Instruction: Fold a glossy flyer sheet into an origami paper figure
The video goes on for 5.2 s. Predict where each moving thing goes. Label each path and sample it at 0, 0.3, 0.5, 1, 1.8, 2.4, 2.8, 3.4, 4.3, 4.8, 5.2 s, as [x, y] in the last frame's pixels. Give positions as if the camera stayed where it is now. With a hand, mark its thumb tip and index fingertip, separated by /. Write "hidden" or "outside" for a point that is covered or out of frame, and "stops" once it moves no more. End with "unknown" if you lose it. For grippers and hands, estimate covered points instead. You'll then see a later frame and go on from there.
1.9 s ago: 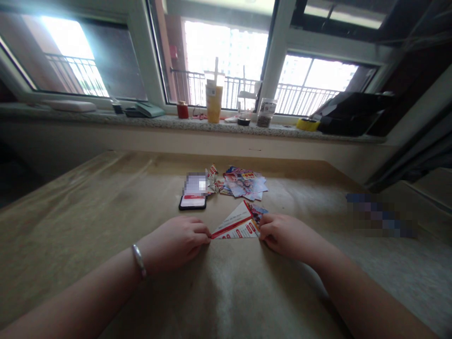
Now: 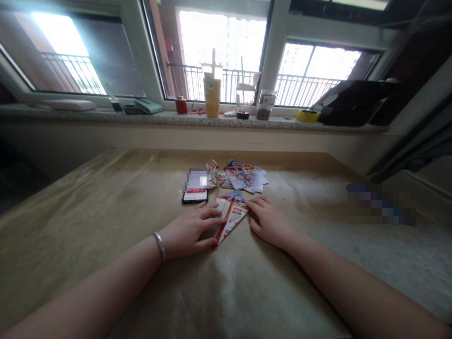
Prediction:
glossy printed flyer sheet: [230, 216] [230, 217] [231, 216] [232, 217] [234, 223] [235, 224] [237, 225] [234, 228] [230, 227] [230, 228] [229, 217]
left hand: [216, 241]/[229, 222] [219, 244]/[228, 221] [222, 247]/[228, 221] [223, 240]/[231, 217] [225, 237]/[238, 226] [229, 232]/[231, 207] [229, 231]/[237, 210] [215, 228]/[221, 220] [207, 231]/[210, 231] [205, 229]/[203, 231] [198, 226]/[198, 231]
right hand: [250, 218]/[243, 203] [250, 218]/[243, 206] [249, 217]/[242, 206] [250, 214]/[246, 209] [255, 226]/[243, 204] [253, 230]/[236, 210] [251, 231]/[237, 209] [254, 232]/[239, 208] [261, 233]/[257, 229] [260, 228]/[257, 230] [261, 225]/[261, 229]

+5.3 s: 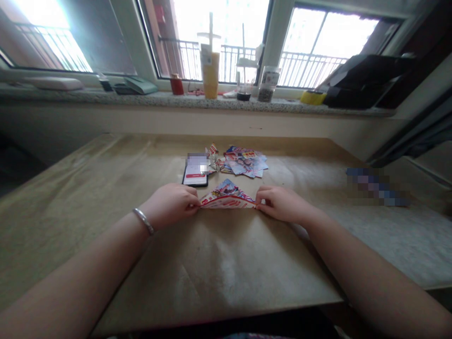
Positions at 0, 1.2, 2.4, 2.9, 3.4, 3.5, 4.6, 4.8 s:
left hand: [196, 206]/[195, 212] [197, 204]/[203, 201] [217, 222]/[225, 223] [217, 219]/[224, 220] [206, 212]/[209, 200] [204, 210]/[206, 197] [221, 218]/[229, 216] [227, 229]/[238, 219]
right hand: [259, 205]/[259, 209] [258, 204]/[257, 204] [251, 207]/[246, 209] [249, 207]/[252, 208] [257, 207]/[256, 207] [258, 207]/[255, 206] [251, 205]/[250, 205] [250, 204]/[247, 202]

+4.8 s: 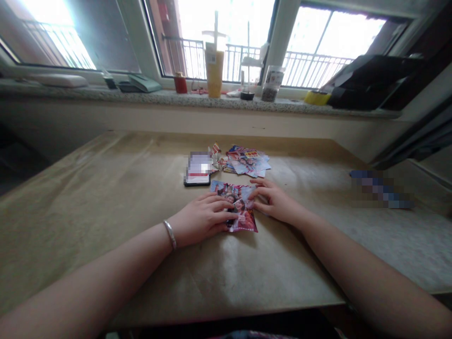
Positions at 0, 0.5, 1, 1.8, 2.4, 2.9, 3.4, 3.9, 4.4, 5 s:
left hand: [230, 228]/[240, 218] [223, 224]/[242, 221] [230, 235]/[245, 217] [232, 236]/[246, 217] [232, 233]/[246, 215] [233, 232]/[246, 216] [234, 228]/[246, 216] [235, 229]/[243, 218] [231, 223]/[241, 196] [235, 224]/[235, 181]
right hand: [252, 204]/[249, 202] [253, 200]/[248, 196] [250, 196]/[251, 197] [252, 189]/[253, 189] [253, 187]/[250, 187] [249, 194]/[248, 194] [247, 194]/[249, 184] [246, 201]/[251, 201] [245, 202]/[244, 197] [242, 204]/[241, 202]

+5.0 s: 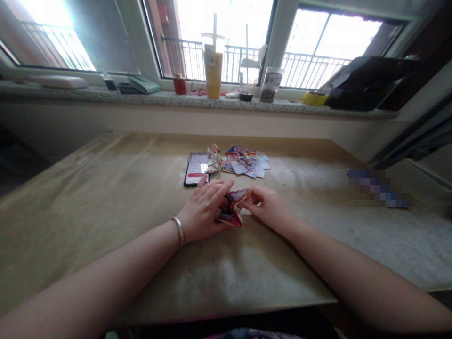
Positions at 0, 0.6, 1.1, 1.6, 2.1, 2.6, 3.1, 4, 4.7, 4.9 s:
glossy printed flyer sheet: [231, 205] [227, 201] [226, 197] [230, 201] [231, 189] [229, 192] [238, 191] [236, 194] stops
left hand: [234, 224]/[234, 182] [227, 211]/[228, 176] [229, 207]/[228, 188] [232, 211]/[232, 196] [226, 204]/[231, 194] [234, 207]/[236, 207] [231, 203]/[231, 203] [230, 204]/[229, 205] [228, 202]/[227, 204] [227, 201]/[226, 203]
right hand: [240, 204]/[240, 202] [240, 200]/[242, 199] [238, 203]/[239, 196] [237, 205]/[234, 201] [246, 196]/[241, 196] [241, 203]/[236, 203] [242, 203]/[240, 204] [241, 204]/[239, 203] [244, 203]/[244, 203] [247, 201]/[245, 203]

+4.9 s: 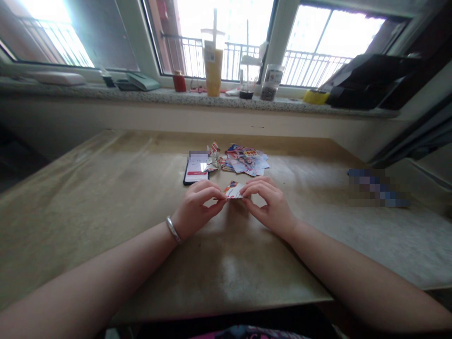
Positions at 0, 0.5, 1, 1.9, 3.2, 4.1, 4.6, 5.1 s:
right hand: [246, 199]/[244, 201] [241, 202]/[238, 203] [237, 204]/[235, 206] [237, 205]/[234, 207] [242, 199]/[240, 202] [246, 194]/[244, 197] [246, 196]/[243, 198] [248, 193]/[244, 194]

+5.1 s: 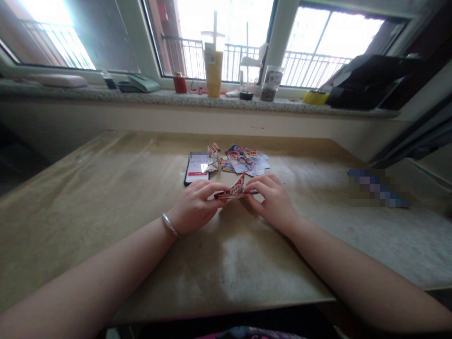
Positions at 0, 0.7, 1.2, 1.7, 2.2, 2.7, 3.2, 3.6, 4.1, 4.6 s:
glossy printed flyer sheet: [234, 190] [231, 191] [233, 195] [232, 196] [232, 197] [232, 199] [231, 198] stops
left hand: [221, 202]/[225, 205] [224, 211]/[236, 193] [228, 224]/[235, 212] [231, 229]/[237, 217] [229, 231]/[238, 221] [234, 230]/[242, 221] [234, 230]/[241, 220] [233, 223]/[240, 216] stops
right hand: [249, 194]/[245, 194] [250, 206]/[245, 208] [251, 208]/[247, 209] [245, 204]/[242, 204] [247, 202]/[248, 204] [253, 205]/[246, 206] [246, 202]/[246, 202] [248, 194]/[247, 196] [249, 192]/[250, 195] [252, 189]/[249, 187]

